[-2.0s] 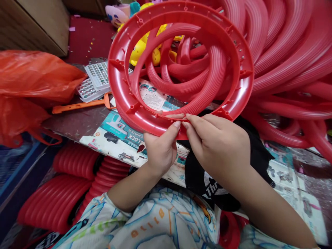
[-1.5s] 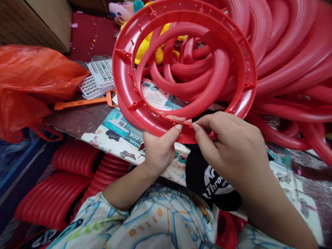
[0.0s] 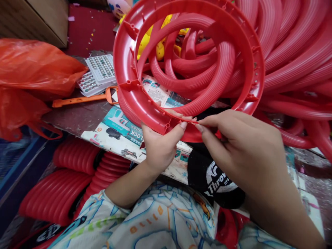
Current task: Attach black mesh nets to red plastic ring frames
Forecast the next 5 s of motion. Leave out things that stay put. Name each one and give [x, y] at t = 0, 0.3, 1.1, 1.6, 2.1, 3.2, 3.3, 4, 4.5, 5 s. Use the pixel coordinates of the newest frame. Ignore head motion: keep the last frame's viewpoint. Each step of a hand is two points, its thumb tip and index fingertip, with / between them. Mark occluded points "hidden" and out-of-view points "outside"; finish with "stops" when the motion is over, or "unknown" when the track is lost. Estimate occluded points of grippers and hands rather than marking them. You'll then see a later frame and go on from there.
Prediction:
red plastic ring frame: [189, 68] [186, 67] [185, 63] [186, 64] [185, 64] [185, 67] [185, 67] [173, 61] [173, 59] [178, 65]
left hand: [189, 120]/[173, 113] [187, 120]/[175, 116] [197, 119]/[175, 100] [188, 122]/[192, 119] [189, 123]/[184, 113] [189, 129]/[180, 121] [190, 129]/[177, 120] [192, 132]/[195, 128] [187, 131]/[189, 126] [183, 127]/[165, 114]
right hand: [202, 124]/[199, 125] [204, 120]/[207, 127] [197, 121]/[197, 118] [208, 123]/[205, 128] [210, 127]/[210, 139] [208, 127]/[221, 144] [209, 126]/[221, 144] [207, 131]/[223, 147] [204, 131]/[217, 147] [217, 128]/[214, 138]

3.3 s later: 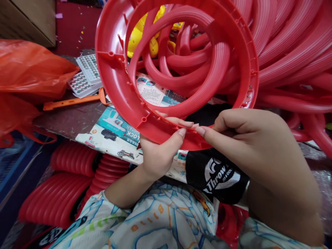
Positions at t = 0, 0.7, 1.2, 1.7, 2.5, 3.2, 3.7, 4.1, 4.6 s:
red plastic ring frame: [177, 62] [165, 56] [164, 55] [170, 61] [170, 69] [119, 99] [112, 105] [104, 108] [104, 106]
left hand: [185, 127]/[172, 119] [188, 131]/[191, 126] [183, 129]/[183, 124] [178, 126]/[159, 113] [147, 115]/[140, 103] [163, 138]/[134, 115] [128, 149]/[111, 124] [109, 143]/[94, 130] [113, 142]/[94, 129]
right hand: [205, 124]/[217, 141] [203, 129]/[220, 145] [200, 129]/[214, 145] [213, 125]/[210, 136] [209, 111]/[211, 88] [186, 114]/[179, 107] [158, 132]/[150, 127] [122, 140]/[136, 140] [122, 138]/[135, 144]

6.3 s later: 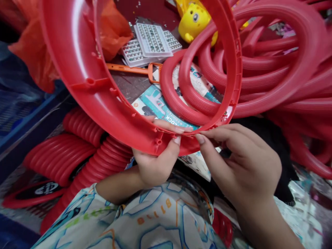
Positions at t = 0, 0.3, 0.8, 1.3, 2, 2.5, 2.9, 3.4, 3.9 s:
red plastic ring frame: [143, 43] [201, 42] [281, 65] [285, 69] [317, 63] [287, 62] [288, 71] [289, 70] [286, 71]
left hand: [181, 135]/[162, 117] [210, 138]/[200, 117] [247, 158]/[251, 142] [244, 165]/[253, 148] [257, 150]/[252, 122] [253, 139]/[225, 116] [245, 140]/[234, 124] [248, 141]/[240, 127] [244, 140]/[238, 124]
right hand: [199, 137]/[200, 138] [229, 143]/[234, 156] [270, 166]/[264, 168] [268, 170]/[260, 174] [262, 142]/[251, 141] [245, 143]/[231, 137] [264, 151]/[251, 146] [272, 148]/[260, 147] [265, 148]/[262, 156]

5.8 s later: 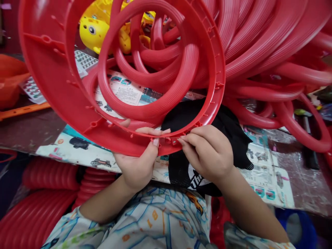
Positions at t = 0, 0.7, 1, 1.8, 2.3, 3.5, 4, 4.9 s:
red plastic ring frame: [123, 55] [127, 51] [130, 53] [137, 57] [146, 77] [97, 52] [108, 58] [117, 60]
left hand: [160, 137]/[133, 121] [164, 138]/[140, 123] [162, 139]/[140, 123] [167, 143]/[145, 128] [164, 142]/[140, 126] [166, 140]/[139, 124] [167, 141]/[142, 127] [170, 143]/[141, 124]
right hand: [181, 141]/[182, 141] [181, 142]/[185, 141] [184, 138]/[190, 136] [190, 135]/[191, 143] [190, 130]/[194, 139] [178, 153]/[178, 151] [183, 143]/[184, 147] [172, 150]/[173, 153]

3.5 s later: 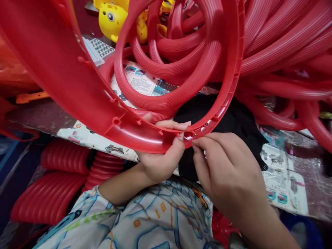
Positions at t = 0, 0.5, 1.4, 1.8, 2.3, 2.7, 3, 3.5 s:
red plastic ring frame: [130, 35] [138, 42] [148, 44] [151, 48] [152, 49] [152, 50] [151, 50] [148, 49]
left hand: [185, 132]/[164, 112] [186, 133]/[166, 116] [188, 136]/[167, 112] [184, 132]/[163, 112] [185, 133]/[160, 110] [186, 133]/[167, 114] [185, 135]/[172, 122] [184, 133]/[164, 112]
right hand: [196, 147]/[195, 144] [200, 137]/[201, 141] [190, 143]/[189, 146] [196, 126]/[197, 131] [200, 135]/[201, 137] [196, 144]/[198, 147] [194, 143]/[200, 150] [191, 139]/[196, 137]

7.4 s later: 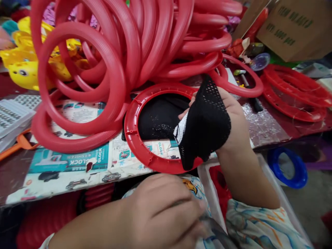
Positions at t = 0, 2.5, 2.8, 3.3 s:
black mesh net with white logo: [203, 126] [154, 205] [186, 153] [166, 105]
left hand: [196, 214]/[200, 196] [143, 232]/[144, 219] [164, 124]/[160, 125] unknown
right hand: [197, 102]/[201, 95] [173, 215]/[160, 212] [172, 114]/[169, 122] [175, 97]/[172, 99]

